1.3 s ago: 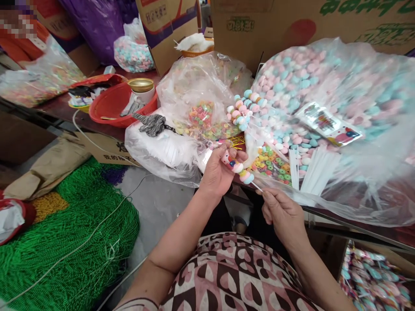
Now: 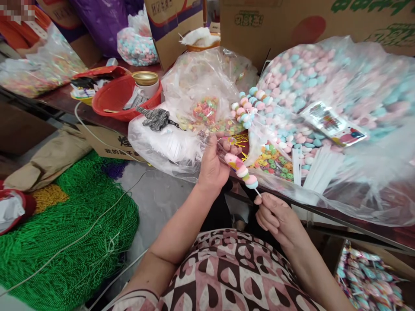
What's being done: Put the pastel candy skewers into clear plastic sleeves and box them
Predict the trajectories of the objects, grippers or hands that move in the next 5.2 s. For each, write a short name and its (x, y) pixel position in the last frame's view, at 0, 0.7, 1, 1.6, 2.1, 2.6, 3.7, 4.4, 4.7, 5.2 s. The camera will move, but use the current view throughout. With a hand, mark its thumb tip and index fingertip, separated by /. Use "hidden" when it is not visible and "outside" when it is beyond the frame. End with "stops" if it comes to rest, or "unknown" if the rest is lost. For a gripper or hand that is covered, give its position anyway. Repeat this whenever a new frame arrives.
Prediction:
pastel candy skewer with pink top: (241, 169) (239, 165) (239, 162) (243, 147) (246, 153) (240, 154) (255, 164) (208, 146) (203, 145) (202, 148)
clear printed plastic sleeve: (220, 149) (229, 153) (230, 151) (240, 141) (243, 148) (238, 149) (259, 160) (207, 142) (203, 141) (200, 143)
left hand: (214, 129)/(223, 136) (240, 145)/(244, 145) (243, 143)/(244, 150) (262, 168)/(257, 179) (264, 177)/(255, 193) (260, 166)/(263, 169) (249, 175)/(251, 186) (213, 156)/(217, 165) (209, 153)/(213, 163) (207, 154)/(211, 164)
right hand: (262, 193)/(255, 202) (254, 185)/(246, 186) (254, 186)/(249, 185) (259, 185)/(251, 183) (261, 186)/(253, 170) (253, 191)/(244, 181) (245, 171)/(246, 166) (241, 142)/(240, 146) (244, 142)/(241, 142) (245, 145)/(243, 146)

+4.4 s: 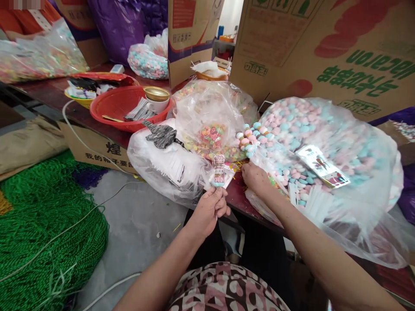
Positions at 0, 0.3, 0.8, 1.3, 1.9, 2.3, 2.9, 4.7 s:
pastel candy skewer with pink top: (219, 174) (215, 173) (212, 174) (214, 174) (225, 175) (240, 176) (262, 191) (285, 192)
clear printed plastic sleeve: (219, 169) (215, 168) (211, 170) (214, 169) (227, 169) (242, 172) (266, 184) (287, 187)
gold twist tie: hidden hidden hidden (241, 172) (245, 181) (245, 184) (247, 208) hidden
left hand: (225, 186)/(226, 194) (221, 183)/(222, 192) (219, 183)/(219, 192) (221, 183)/(221, 191) (231, 187)/(229, 193) (241, 189)/(236, 202) (254, 203)/(251, 222) unknown
right hand: (244, 169)/(242, 173) (246, 170)/(243, 169) (248, 173)/(246, 174) (245, 175)/(243, 174) (247, 179)/(245, 183) (242, 195)/(239, 196) (255, 208)/(251, 200) (290, 213)/(283, 223)

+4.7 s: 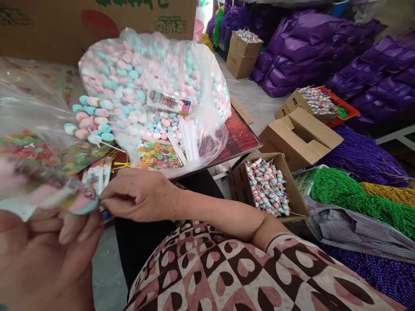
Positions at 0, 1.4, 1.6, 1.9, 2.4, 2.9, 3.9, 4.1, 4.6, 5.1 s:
pastel candy skewer with blue top: hidden hidden hidden hidden hidden hidden (21, 147) (94, 116) (95, 95) (122, 159)
clear printed plastic sleeve: hidden (103, 185) (101, 187) (89, 182) (114, 190) (103, 209) (52, 199) (44, 200) (49, 199) (75, 195)

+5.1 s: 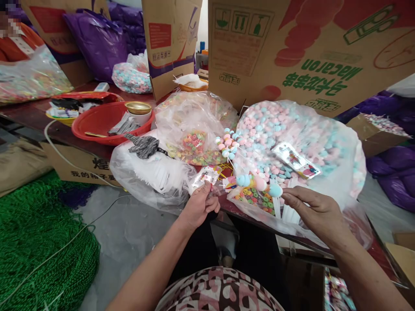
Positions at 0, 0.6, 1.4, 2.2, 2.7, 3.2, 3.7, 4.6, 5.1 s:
pastel candy skewer with blue top: (257, 183) (271, 207) (274, 184) (244, 179) (276, 177) (273, 208) (268, 210) (254, 199) (241, 204)
clear printed plastic sleeve: (221, 186) (239, 200) (245, 206) (248, 212) (253, 198) (231, 192) (236, 201) (240, 189) (226, 189)
left hand: (211, 180)/(216, 194) (234, 191)/(225, 204) (235, 195)/(227, 207) (243, 206)/(235, 209) (242, 195)/(233, 202) (224, 185)/(218, 203) (230, 191)/(223, 202) (207, 187)/(234, 175) (235, 183)/(236, 193)
right hand: (283, 195)/(279, 196) (298, 215)/(292, 214) (278, 209)/(275, 210) (251, 212)/(248, 211) (280, 206)/(273, 217) (303, 230)/(296, 234) (302, 231)/(294, 228) (274, 222)/(269, 218) (259, 225)/(254, 222)

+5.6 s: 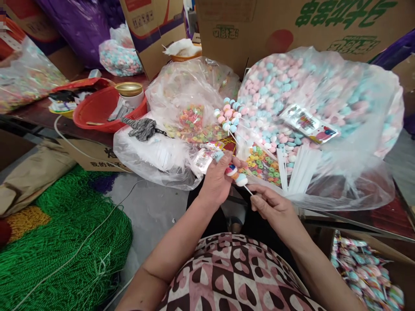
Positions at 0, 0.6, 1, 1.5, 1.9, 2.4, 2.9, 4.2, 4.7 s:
pastel candy skewer with blue top: (230, 168) (228, 171) (229, 171) (224, 165) (232, 163) (230, 162) (237, 169) (237, 167) (229, 160)
clear printed plastic sleeve: (219, 157) (215, 157) (215, 160) (215, 148) (219, 141) (224, 147) (234, 149) (238, 150) (228, 144)
left hand: (234, 152)/(235, 160) (219, 149)/(224, 151) (219, 152)/(227, 160) (230, 158)/(234, 161) (237, 162)/(236, 161) (236, 163)/(237, 164) (243, 166)/(243, 174) (241, 170)/(243, 169) (230, 160)/(224, 159)
right hand: (252, 194)/(245, 192) (253, 192)/(247, 194) (255, 188)/(249, 197) (244, 189)/(240, 188) (251, 186)/(247, 187) (249, 186)/(244, 185) (246, 170)/(243, 167) (245, 170)/(242, 172) (241, 182)/(239, 173)

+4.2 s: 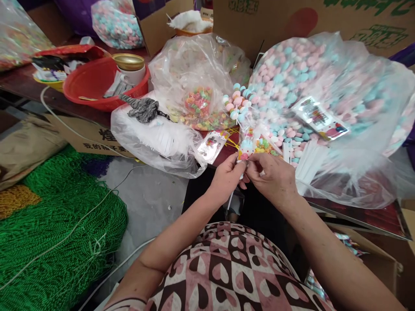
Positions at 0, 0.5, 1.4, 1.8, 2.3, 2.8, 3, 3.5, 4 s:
pastel candy skewer with blue top: (244, 157) (238, 148) (233, 148) (235, 151) (234, 155) (233, 149) (238, 151) (240, 154) (247, 156)
clear printed plastic sleeve: (248, 139) (240, 131) (217, 137) (218, 131) (223, 142) (228, 140) (236, 140) (240, 143) (253, 146)
left hand: (250, 159)/(250, 159) (241, 148)/(233, 147) (237, 163)/(237, 171) (229, 153)/(231, 151) (237, 147)/(240, 146) (244, 156)/(243, 157) (246, 160)/(244, 164) (247, 165)/(246, 168) (248, 166)/(246, 171)
right hand: (253, 160)/(249, 162) (248, 172)/(246, 163) (253, 177)/(247, 169) (254, 178)/(248, 169) (251, 179)/(242, 176) (254, 174)/(246, 168) (255, 163)/(249, 158) (251, 162)/(244, 162) (251, 170)/(247, 172)

